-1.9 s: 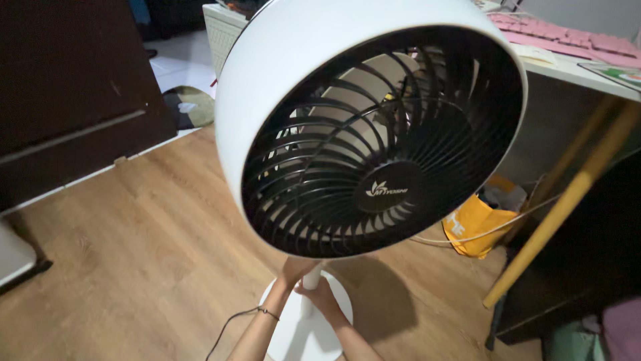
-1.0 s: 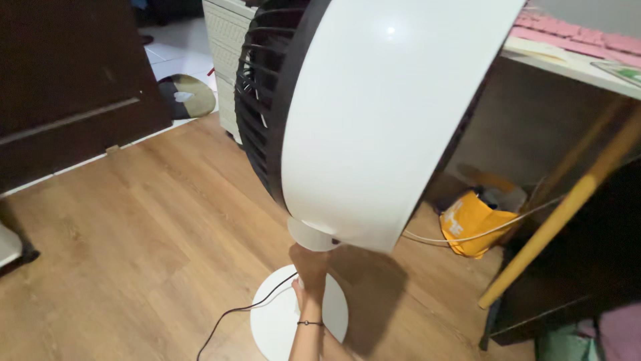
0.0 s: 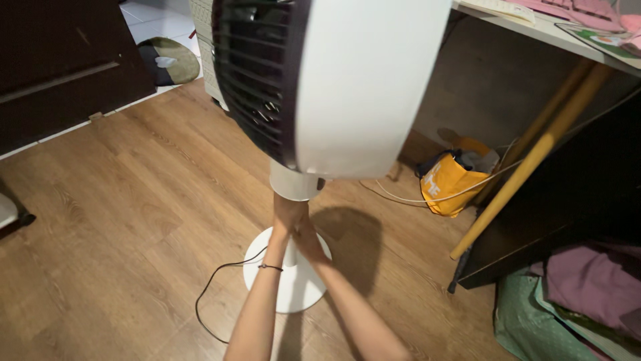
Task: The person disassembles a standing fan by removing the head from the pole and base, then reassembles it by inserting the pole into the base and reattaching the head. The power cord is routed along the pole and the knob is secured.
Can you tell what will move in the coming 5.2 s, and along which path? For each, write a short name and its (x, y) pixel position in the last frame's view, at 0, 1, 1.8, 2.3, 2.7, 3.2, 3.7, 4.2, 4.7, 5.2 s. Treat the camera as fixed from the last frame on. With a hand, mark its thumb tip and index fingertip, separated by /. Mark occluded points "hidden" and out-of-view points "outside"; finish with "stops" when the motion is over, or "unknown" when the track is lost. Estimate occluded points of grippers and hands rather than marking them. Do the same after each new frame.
white fan head with black grille, upper pole and cord: (322, 95) (335, 99) (320, 95) (299, 84) (293, 80) (306, 87) (307, 85) (244, 88) (278, 91) (307, 88)
left hand: (307, 189)/(306, 190) (308, 198)/(302, 185) (307, 195)/(297, 186) (299, 183)/(296, 179) (302, 183)/(295, 177) (301, 188)/(296, 183) (304, 190)/(300, 187) (274, 229)/(286, 210) (283, 218)/(290, 201) (265, 196)/(254, 175)
right hand: (289, 224)/(303, 202) (284, 227)/(300, 199) (276, 241)/(291, 223) (284, 224)/(297, 208) (282, 224)/(292, 208) (289, 236)/(295, 225) (292, 240)/(296, 233) (287, 247)/(294, 238) (283, 244)/(294, 231) (284, 210)/(303, 195)

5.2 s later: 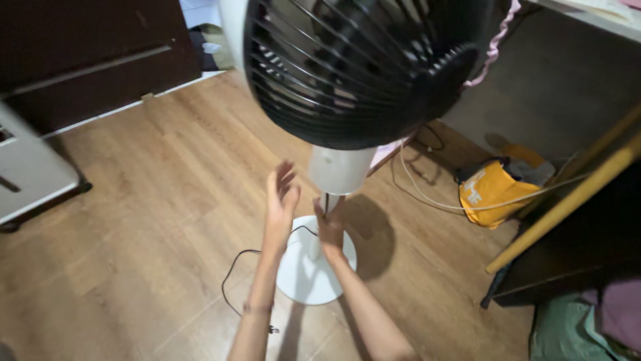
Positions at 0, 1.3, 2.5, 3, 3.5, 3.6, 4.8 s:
white fan head with black grille, upper pole and cord: (351, 80) (391, 84) (331, 96) (321, 90) (365, 89) (362, 83) (179, 45)
small round control knob: hidden hidden hidden (324, 181) (339, 185) (349, 179) (209, 136)
left hand: (300, 189)/(290, 166) (340, 193)/(330, 169) (358, 194)/(350, 172) (348, 190)/(343, 178) (348, 180)/(342, 166) (347, 175)/(342, 164) (249, 187)/(249, 193)
right hand: (315, 204)/(335, 191) (318, 208)/(336, 193) (316, 218)/(323, 205) (315, 229)/(324, 218) (313, 234)/(323, 217) (314, 237)/(326, 216) (245, 276)/(234, 261)

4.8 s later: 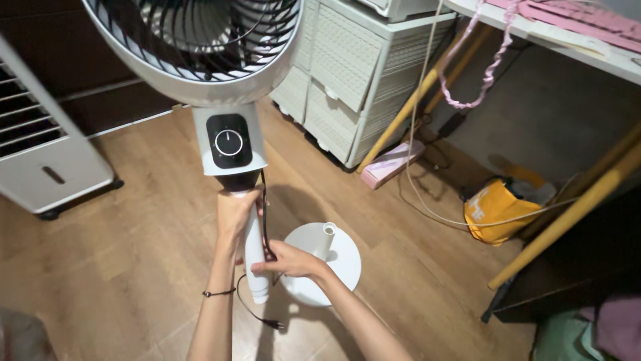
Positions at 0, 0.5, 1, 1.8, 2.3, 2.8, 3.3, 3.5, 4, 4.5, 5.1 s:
white fan head with black grille, upper pole and cord: (208, 65) (164, 110) (219, 224) (158, 267) (121, 281) (123, 278) (107, 272) (103, 267) (106, 268) (100, 274) (91, 271)
small round control knob: (228, 142) (183, 193) (184, 305) (151, 351) (135, 347) (135, 333) (126, 318) (122, 312) (127, 318) (133, 326) (114, 322)
left hand: (261, 189)/(260, 195) (210, 241)/(210, 249) (171, 352)/(164, 357) outside outside outside (158, 347)/(160, 360) (157, 340)/(157, 351) outside outside outside
right hand: (253, 270)/(244, 256) (259, 230)/(250, 218) (246, 216)/(224, 215) (209, 258)/(183, 268) (222, 265)/(212, 268) (200, 289)/(189, 297) outside outside outside outside (119, 331)/(113, 310)

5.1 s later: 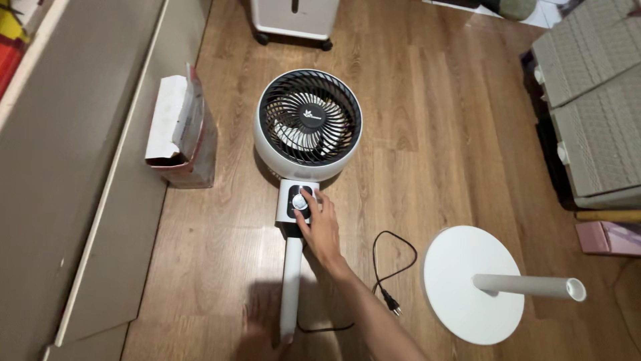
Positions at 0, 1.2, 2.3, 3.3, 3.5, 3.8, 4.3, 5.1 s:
small round control knob: (299, 202) (297, 199) (298, 199) (288, 192) (304, 195) (323, 208) (320, 220) (318, 228)
left hand: (287, 328)/(274, 297) (295, 329)/(289, 299) (296, 325)/(291, 297) (295, 324)/(288, 294) (296, 323)/(290, 294) (296, 322)/(290, 295) (292, 313)/(290, 292) (306, 287)/(294, 263)
right hand: (298, 213)/(305, 190) (292, 208)/(298, 198) (291, 207)/(301, 181) (295, 193)/(284, 184) (318, 196)/(302, 189) (337, 209)/(320, 205) (323, 210)/(328, 220) (520, 298)/(508, 292)

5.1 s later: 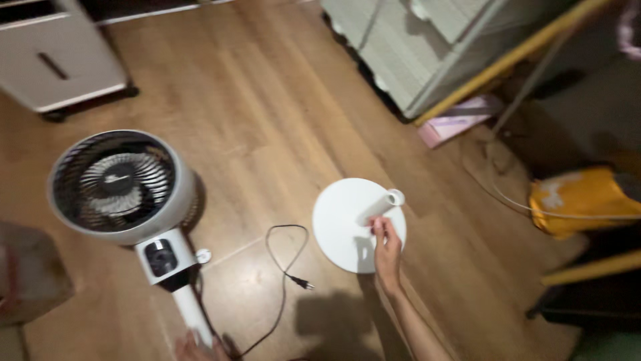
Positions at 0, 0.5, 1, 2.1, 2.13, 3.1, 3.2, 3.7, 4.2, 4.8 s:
short white lower pole tube: (381, 208) (377, 218) (385, 211) (382, 215) (382, 215) (382, 212) (375, 220) (382, 212) (390, 210) (389, 208)
left hand: (222, 325)/(197, 312) (363, 277)/(353, 251) (364, 277)/(359, 250) (369, 280)/(343, 243) (368, 280)/(341, 242) (366, 280)/(338, 241) (367, 280)/(338, 241) (359, 281)/(337, 242) (365, 281)/(338, 241) (365, 278)/(338, 239)
right hand: (373, 222)/(367, 222) (371, 207)/(382, 199) (376, 211)/(377, 210) (379, 223)/(378, 218) (378, 223)/(377, 218) (370, 216)/(374, 213) (361, 208)/(370, 205) (370, 202)/(375, 205) (377, 217)/(384, 202) (375, 214)/(382, 208)

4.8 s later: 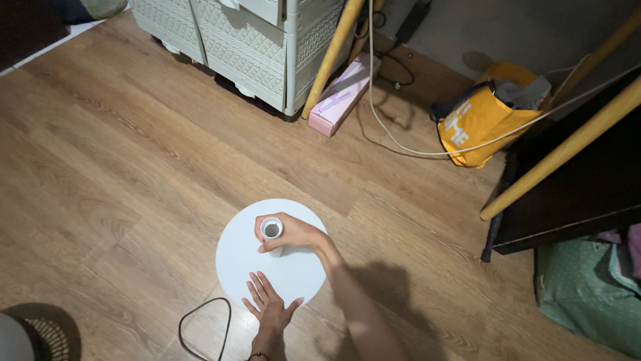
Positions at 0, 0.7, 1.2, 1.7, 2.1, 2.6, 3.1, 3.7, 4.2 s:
right hand: (260, 250)/(264, 239) (260, 251)/(265, 241) (249, 240)/(273, 222) (259, 252)/(258, 231) (248, 240)/(257, 224) (249, 251)/(259, 220) (268, 258)/(259, 242) (252, 243)/(257, 230) (249, 250)/(261, 227)

